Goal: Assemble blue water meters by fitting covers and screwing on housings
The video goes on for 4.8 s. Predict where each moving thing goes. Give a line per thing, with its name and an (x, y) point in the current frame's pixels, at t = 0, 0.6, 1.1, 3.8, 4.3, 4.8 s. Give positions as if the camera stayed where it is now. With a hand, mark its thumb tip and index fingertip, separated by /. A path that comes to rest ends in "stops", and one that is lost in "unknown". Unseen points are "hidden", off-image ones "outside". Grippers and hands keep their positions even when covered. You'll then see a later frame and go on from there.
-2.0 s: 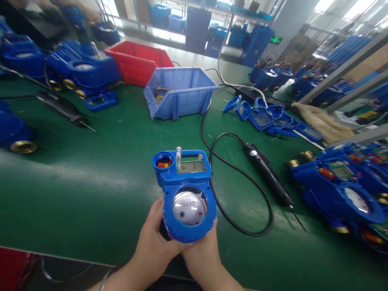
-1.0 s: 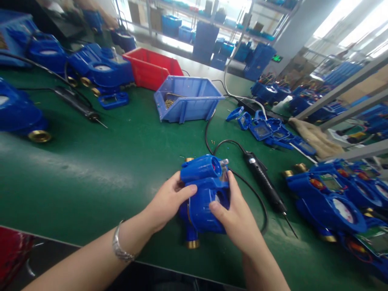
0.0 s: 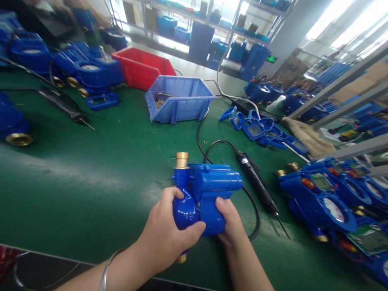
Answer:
blue water meter with cover fitted: (203, 199) (155, 202) (116, 179) (14, 129) (21, 123) (13, 120)
blue water meter with brass fittings: (318, 200) (318, 200) hidden hidden hidden (214, 191)
blue water meter with white dial: (10, 120) (10, 120) (10, 120) outside outside outside
left hand: (197, 217)/(181, 197) (142, 194)/(146, 176) (25, 134)/outside outside (33, 134)/(0, 103) (38, 120)/outside
right hand: (217, 195)/(206, 183) (165, 186)/(172, 167) (123, 164)/(139, 154) unknown

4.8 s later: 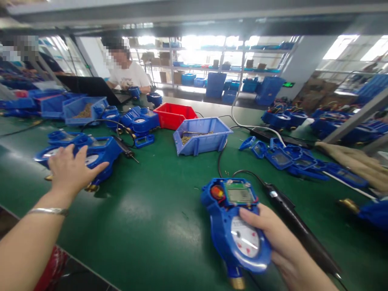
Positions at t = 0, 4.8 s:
blue water meter with brass fittings: (235, 226) (198, 224)
blue water meter with white dial: (58, 148) (79, 155)
left hand: (110, 161)/(94, 145) (123, 159)/(125, 157)

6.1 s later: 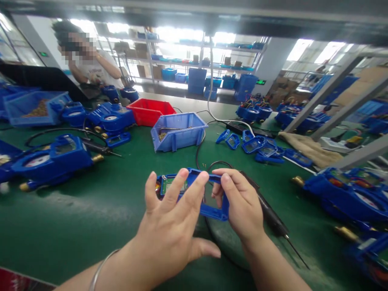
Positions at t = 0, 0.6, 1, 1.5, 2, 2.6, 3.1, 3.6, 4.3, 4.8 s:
blue water meter with brass fittings: (167, 186) (167, 186) (167, 186) (167, 186) (167, 186) (167, 186) (167, 186) (174, 211) stops
blue meter cover with clear window: (205, 194) (213, 194) (205, 190) (207, 189) (210, 191) (180, 233) (155, 240) (202, 178) (171, 189) (173, 189)
left hand: (222, 252)/(204, 190) (193, 215)/(185, 189) (229, 239)/(230, 211) (210, 207)/(202, 187) (211, 215)/(206, 201) (172, 226)/(166, 208) (143, 230)/(156, 226) (161, 168)/(171, 175) (142, 175)/(170, 179) (144, 181)/(171, 179)
right hand: (222, 173)/(212, 174) (232, 173)/(222, 173) (224, 174)/(215, 177) (227, 173)/(218, 172) (232, 179)/(223, 175) (191, 246)/(181, 202) (156, 255)/(143, 234) (201, 192)/(203, 166) (176, 202)/(168, 177) (180, 203)/(170, 179)

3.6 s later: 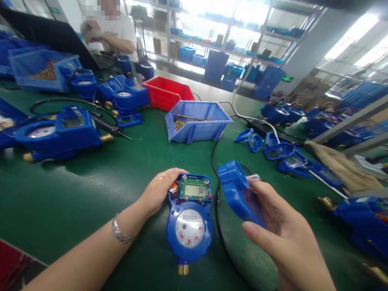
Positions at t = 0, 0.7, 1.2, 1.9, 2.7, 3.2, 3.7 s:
blue water meter with brass fittings: (190, 218) (194, 227) (195, 228) (195, 228) (193, 223) (200, 202) (196, 221)
blue meter cover with clear window: (241, 196) (192, 196) (194, 195) (194, 196) (194, 195) (197, 242) hidden
left hand: (180, 166)/(189, 175) (160, 172)/(188, 179) (164, 184)/(190, 181) (192, 203)/(189, 182) (191, 204)/(187, 180) (184, 235)/(188, 176) (174, 215)/(178, 194)
right hand: (239, 215)/(244, 180) (196, 212)/(190, 181) (199, 213)/(190, 182) (207, 192)/(201, 174) (207, 176)/(201, 185) (219, 240)/(220, 181) (221, 260)/(221, 234)

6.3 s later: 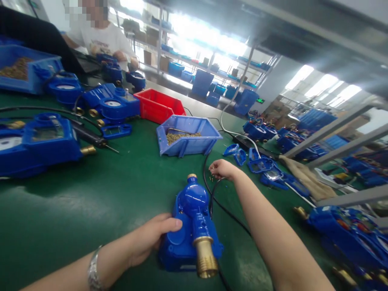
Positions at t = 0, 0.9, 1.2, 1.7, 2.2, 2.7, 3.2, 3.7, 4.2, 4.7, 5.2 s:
left hand: (186, 222)/(188, 223) (188, 224)/(192, 227) (188, 223)/(193, 226) (189, 224)/(193, 225) (190, 224)/(195, 225) (187, 227)/(194, 226) (184, 218)/(191, 228) (188, 226)/(197, 226) (189, 227)/(194, 227) (188, 226)/(193, 228) (186, 224)/(189, 224)
right hand: (206, 167)/(206, 168) (214, 171)/(211, 171) (215, 171)/(213, 171) (219, 206)/(215, 198) (224, 238)/(219, 237) (211, 278)/(195, 265) (197, 283)/(178, 246) (218, 218)/(219, 218) (207, 220)/(213, 218) (221, 215)/(222, 207) (227, 216)/(227, 214)

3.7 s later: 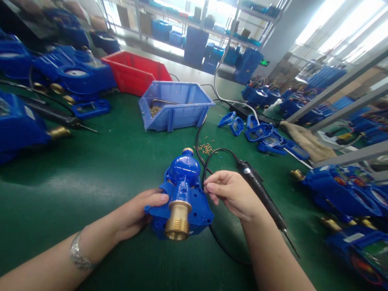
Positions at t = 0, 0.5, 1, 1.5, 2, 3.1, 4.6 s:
left hand: (173, 196)/(186, 195) (174, 196)/(182, 197) (173, 196)/(182, 197) (171, 194)/(177, 194) (171, 195)/(178, 194) (171, 193)/(180, 192) (171, 194)/(179, 195)
right hand: (205, 185)/(208, 185) (194, 188)/(203, 187) (211, 182)/(213, 176) (216, 182)/(217, 181) (213, 192)/(214, 182) (213, 198)/(216, 195) (219, 214)/(223, 213)

